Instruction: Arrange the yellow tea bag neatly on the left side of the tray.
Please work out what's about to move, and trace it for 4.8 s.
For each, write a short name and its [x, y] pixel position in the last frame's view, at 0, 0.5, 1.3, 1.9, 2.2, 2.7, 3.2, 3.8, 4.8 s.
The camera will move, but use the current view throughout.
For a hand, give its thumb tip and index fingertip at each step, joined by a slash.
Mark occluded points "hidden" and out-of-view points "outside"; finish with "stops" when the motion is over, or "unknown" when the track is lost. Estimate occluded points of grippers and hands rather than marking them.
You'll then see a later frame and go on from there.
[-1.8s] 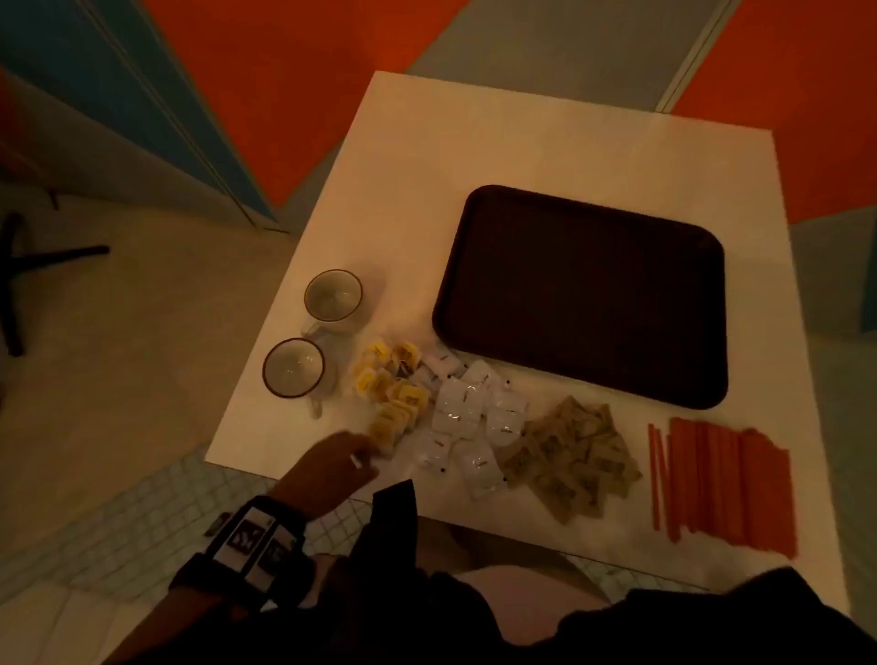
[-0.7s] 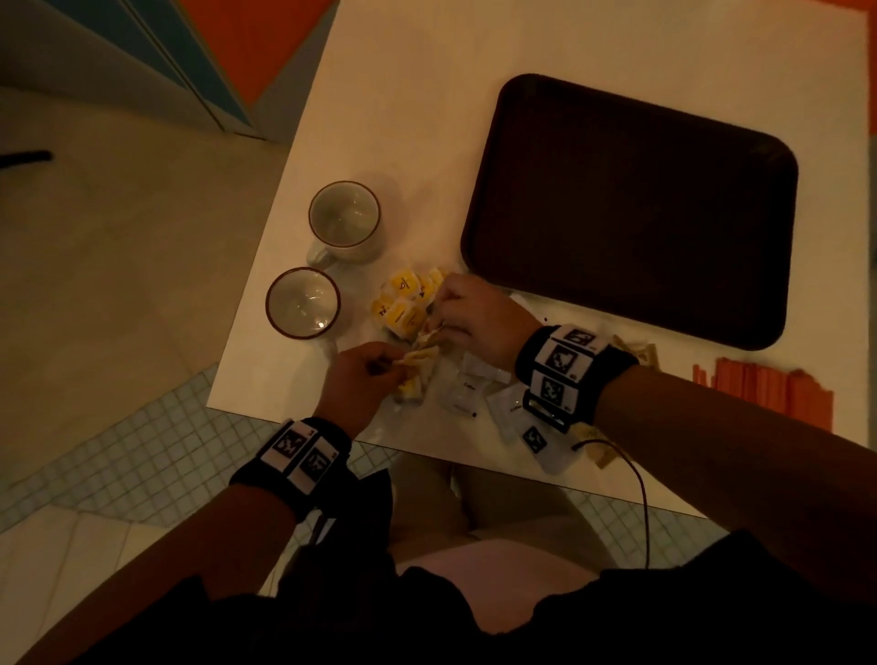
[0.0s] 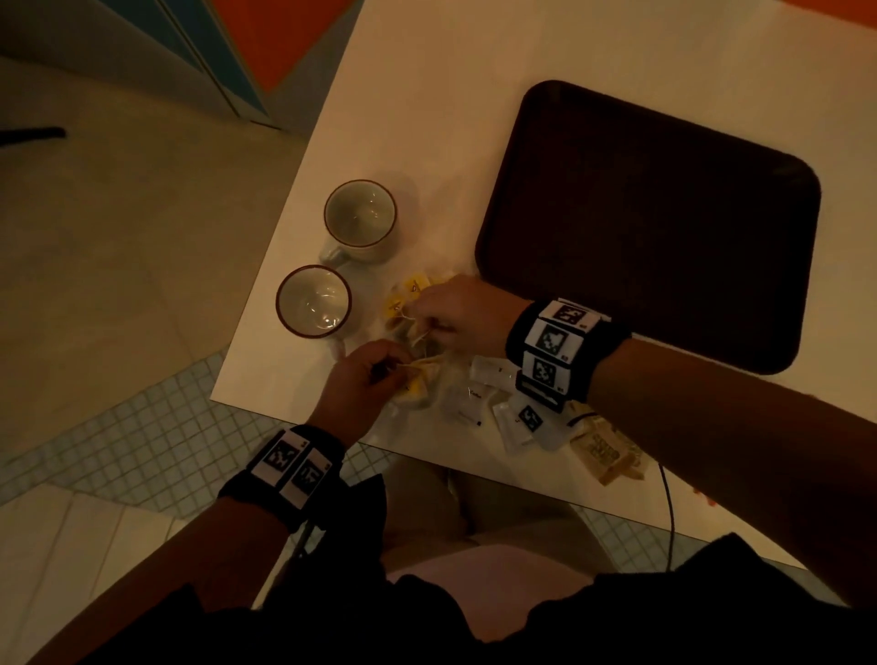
bunch of yellow tea bags: [418, 380] [422, 367] [540, 162] [541, 143] [533, 146] [542, 150] [540, 156] [536, 158] [531, 159]
bunch of yellow tea bags: [411, 326] [444, 323] [576, 119] [564, 94] [565, 96] [559, 89] [562, 94] [566, 84] [566, 84]
left hand: [413, 369]/[413, 365] [419, 360]/[421, 353] [547, 134]/[544, 135] [549, 118]/[547, 113] [530, 141]/[534, 108] [542, 131]/[541, 123] [543, 133]/[545, 129] [530, 154]/[533, 112] [537, 114]/[531, 100]
right hand: [430, 333]/[426, 331] [456, 312]/[430, 294] [586, 104]/[570, 104] [565, 100]/[564, 83] [581, 133]/[594, 109] [569, 112]/[570, 109] [573, 128]/[569, 126] [563, 149]/[560, 138] [566, 137]/[555, 123]

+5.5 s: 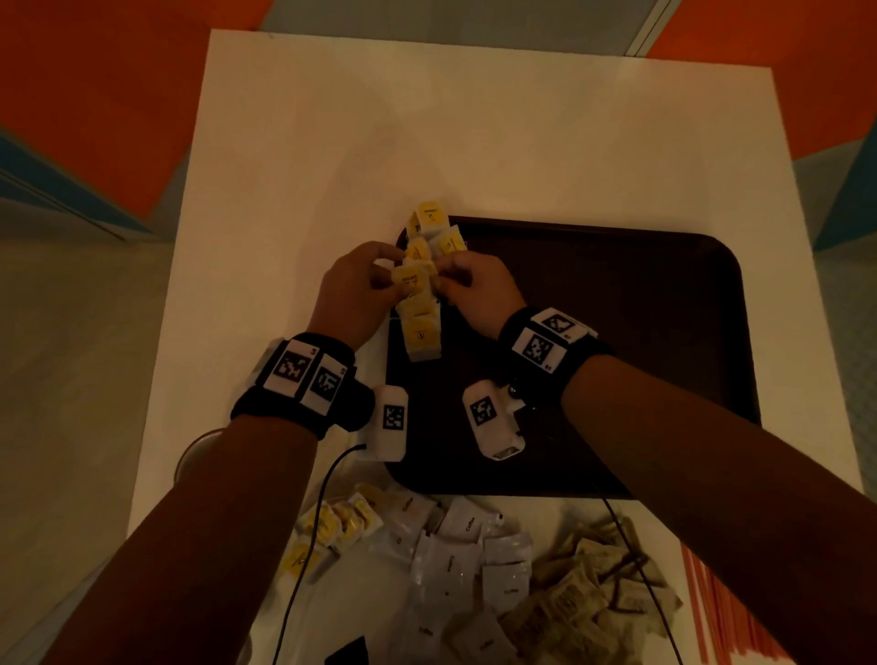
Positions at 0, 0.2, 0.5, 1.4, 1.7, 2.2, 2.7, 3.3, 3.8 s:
bunch of yellow tea bags: [434, 233] [434, 233] [428, 235] [433, 239] [427, 233] [425, 235] [426, 237] [419, 244] [417, 247]
left hand: [413, 283]/[406, 260] [414, 284]/[410, 276] [416, 285]/[406, 285] [383, 254]/[391, 240] [405, 241]/[398, 240] [420, 282]/[410, 262] [407, 273]/[411, 275] [408, 272]/[404, 275] [386, 260]/[388, 258]
right hand: [432, 279]/[428, 274] [435, 285]/[421, 281] [418, 251]/[432, 257] [443, 254]/[460, 226] [438, 240]/[448, 241] [431, 233]/[435, 234] [431, 238]/[440, 234] [424, 246]/[433, 223] [435, 288]/[442, 277]

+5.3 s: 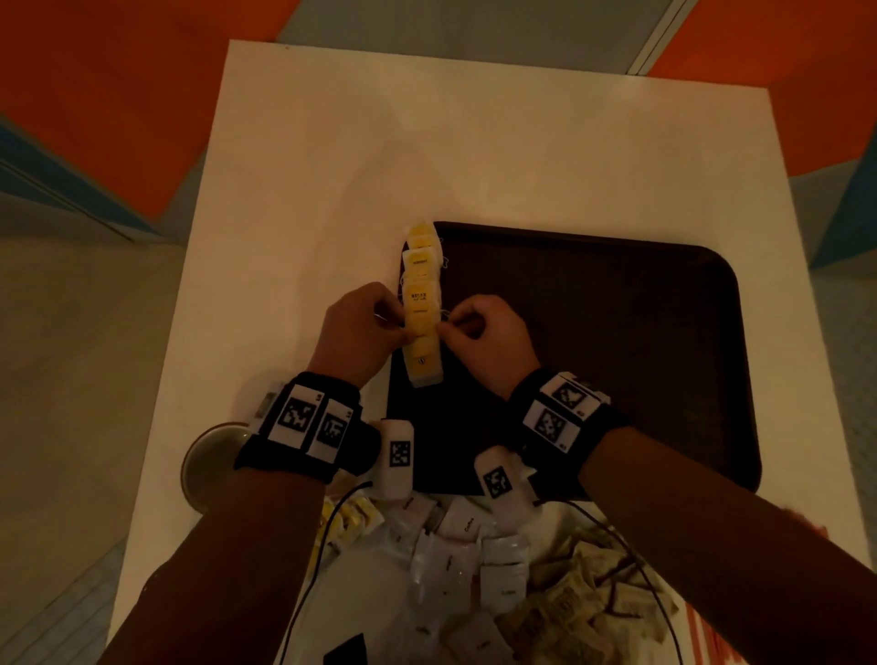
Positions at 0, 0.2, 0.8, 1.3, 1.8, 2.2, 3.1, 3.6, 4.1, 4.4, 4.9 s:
small bunch of yellow tea bags: [308, 556] [308, 556] [308, 556] [308, 556] hidden hidden hidden [343, 540] [321, 521] [411, 415] [431, 375]
small bunch of yellow tea bags: [351, 520] [351, 520] [351, 520] [351, 520] hidden hidden [351, 498] [371, 496] [372, 459] [481, 380] [432, 439]
left hand: [412, 335]/[399, 320] [402, 302]/[392, 276] [406, 266]/[410, 237] [393, 254]/[391, 229] [396, 382]/[402, 353] [388, 448]/[407, 426] [323, 550]/[319, 477] [341, 528]/[333, 533] [319, 500]/[303, 517] [406, 398]/[394, 399] [415, 360]/[417, 360]
right hand: [440, 324]/[448, 316] [448, 301]/[445, 265] [438, 265]/[442, 235] [461, 292]/[453, 262] [433, 367]/[441, 355] [451, 345]/[452, 324] [343, 516]/[344, 468] [359, 498]/[354, 485] [372, 448]/[374, 430] [486, 372]/[485, 358] [432, 429]/[423, 416]

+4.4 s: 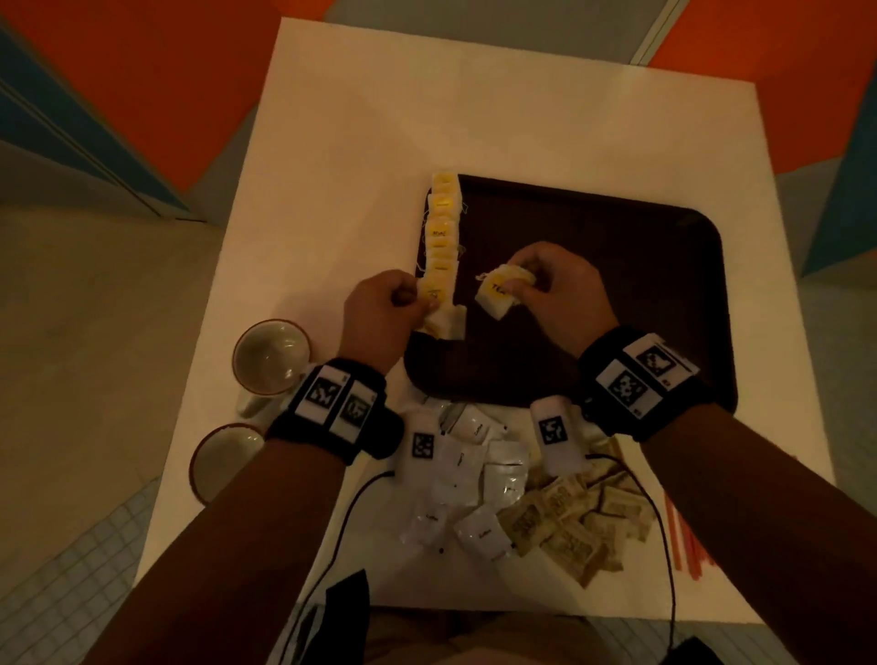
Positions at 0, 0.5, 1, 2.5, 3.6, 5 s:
small bunch of yellow tea bags: [441, 311] [457, 292] [446, 294] stops
small bunch of yellow tea bags: [502, 289] [455, 347] [447, 343] stops
left hand: [437, 300]/[427, 298] [443, 280]/[446, 280] [434, 289]/[434, 286] [431, 307]/[429, 299] [426, 318]/[422, 312] [420, 275]/[421, 258]
right hand: [507, 281]/[507, 267] [456, 332]/[449, 323] [457, 311]/[457, 283] [451, 339]/[459, 325] [463, 346]/[446, 333] [459, 301]/[453, 268]

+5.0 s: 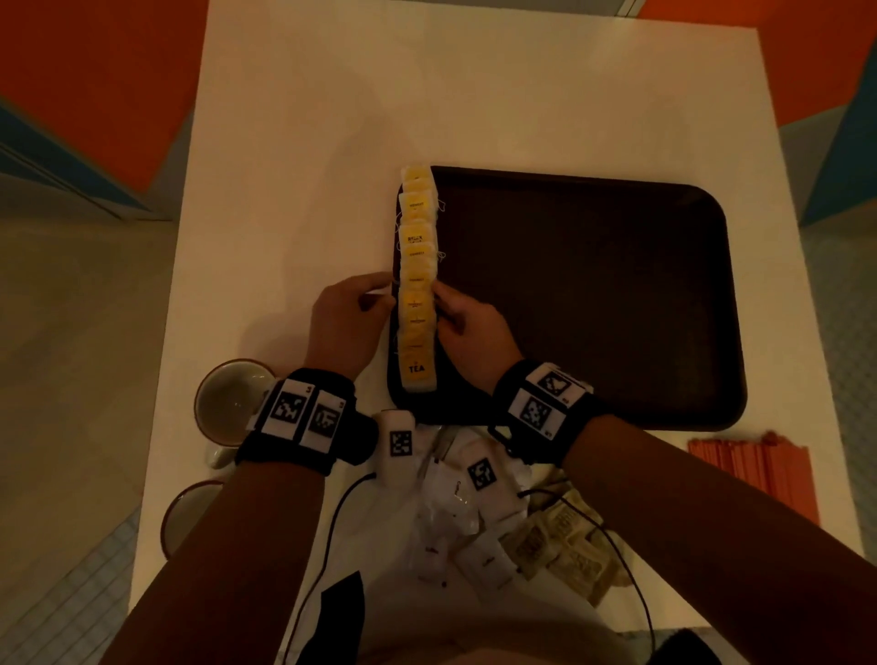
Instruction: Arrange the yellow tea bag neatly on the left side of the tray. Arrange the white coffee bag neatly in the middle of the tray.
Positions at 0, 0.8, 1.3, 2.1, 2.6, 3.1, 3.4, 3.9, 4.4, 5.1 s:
white coffee bag: hidden [409, 446] [409, 446] [409, 446] [409, 446] [409, 446] [409, 446] [408, 441] [397, 468] [437, 448]
bunch of white coffee bags: [448, 494] [448, 494] [448, 494] [448, 494] [448, 494] [448, 494] [448, 494] [457, 475] [446, 475] [529, 418]
left hand: [388, 293]/[388, 271] [396, 250]/[400, 223] [396, 224]/[400, 198] [390, 219]/[404, 198] [398, 364]/[400, 339] [373, 401]/[383, 377] [367, 451]/[378, 427] [416, 477]/[386, 407] [397, 478]/[375, 447] [418, 434]/[423, 432]
right hand: [434, 317]/[426, 279] [448, 256]/[443, 226] [440, 223]/[444, 190] [464, 235]/[438, 227] [443, 379]/[433, 367] [438, 359]/[429, 320] [458, 360]/[451, 326] [456, 511]/[479, 421] [447, 486]/[441, 445] [521, 425]/[510, 400]

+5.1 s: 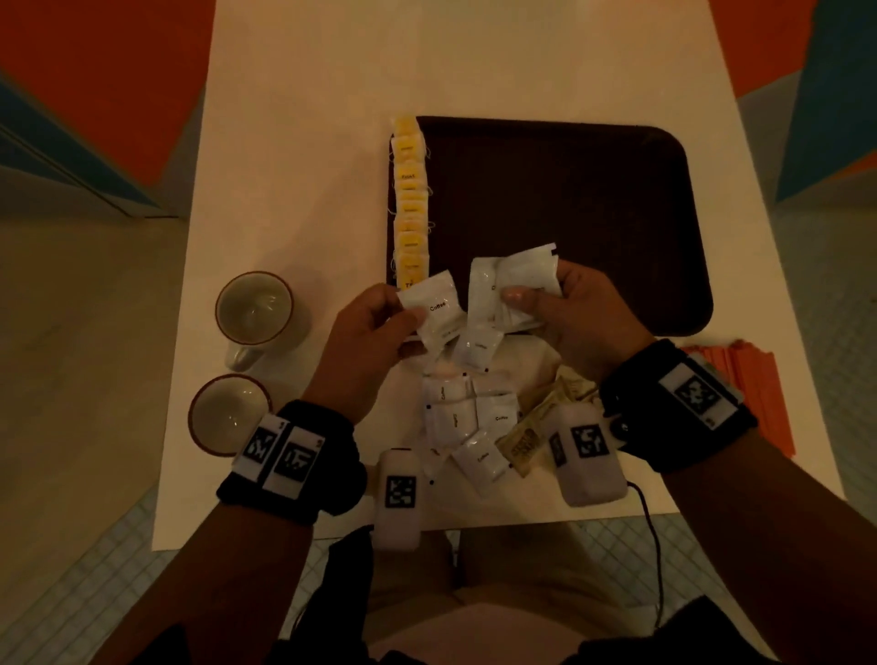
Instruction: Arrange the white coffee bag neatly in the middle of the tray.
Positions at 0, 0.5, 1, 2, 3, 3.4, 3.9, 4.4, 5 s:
white coffee bag: [433, 308] [456, 267] [455, 253] [468, 267] [462, 232] [428, 244] [463, 238] [462, 251] [463, 260]
bunch of white coffee bags: [513, 288] [530, 260] [589, 229] [537, 254] [510, 247] [455, 276] [476, 279] [500, 274] [489, 313]
left hand: [417, 310]/[421, 310] [449, 248]/[470, 231] [467, 242]/[494, 234] [462, 218]/[502, 234] [506, 237]/[515, 228] [442, 219]/[473, 231] [454, 215]/[507, 244] [515, 270]/[517, 242] [485, 241]/[524, 249]
right hand: [505, 292]/[496, 274] [529, 260]/[519, 241] [571, 224]/[572, 201] [541, 250]/[534, 227] [518, 247]/[516, 231] [547, 246]/[548, 213] [560, 216]/[542, 203] [550, 237]/[522, 206] [471, 364]/[462, 232]

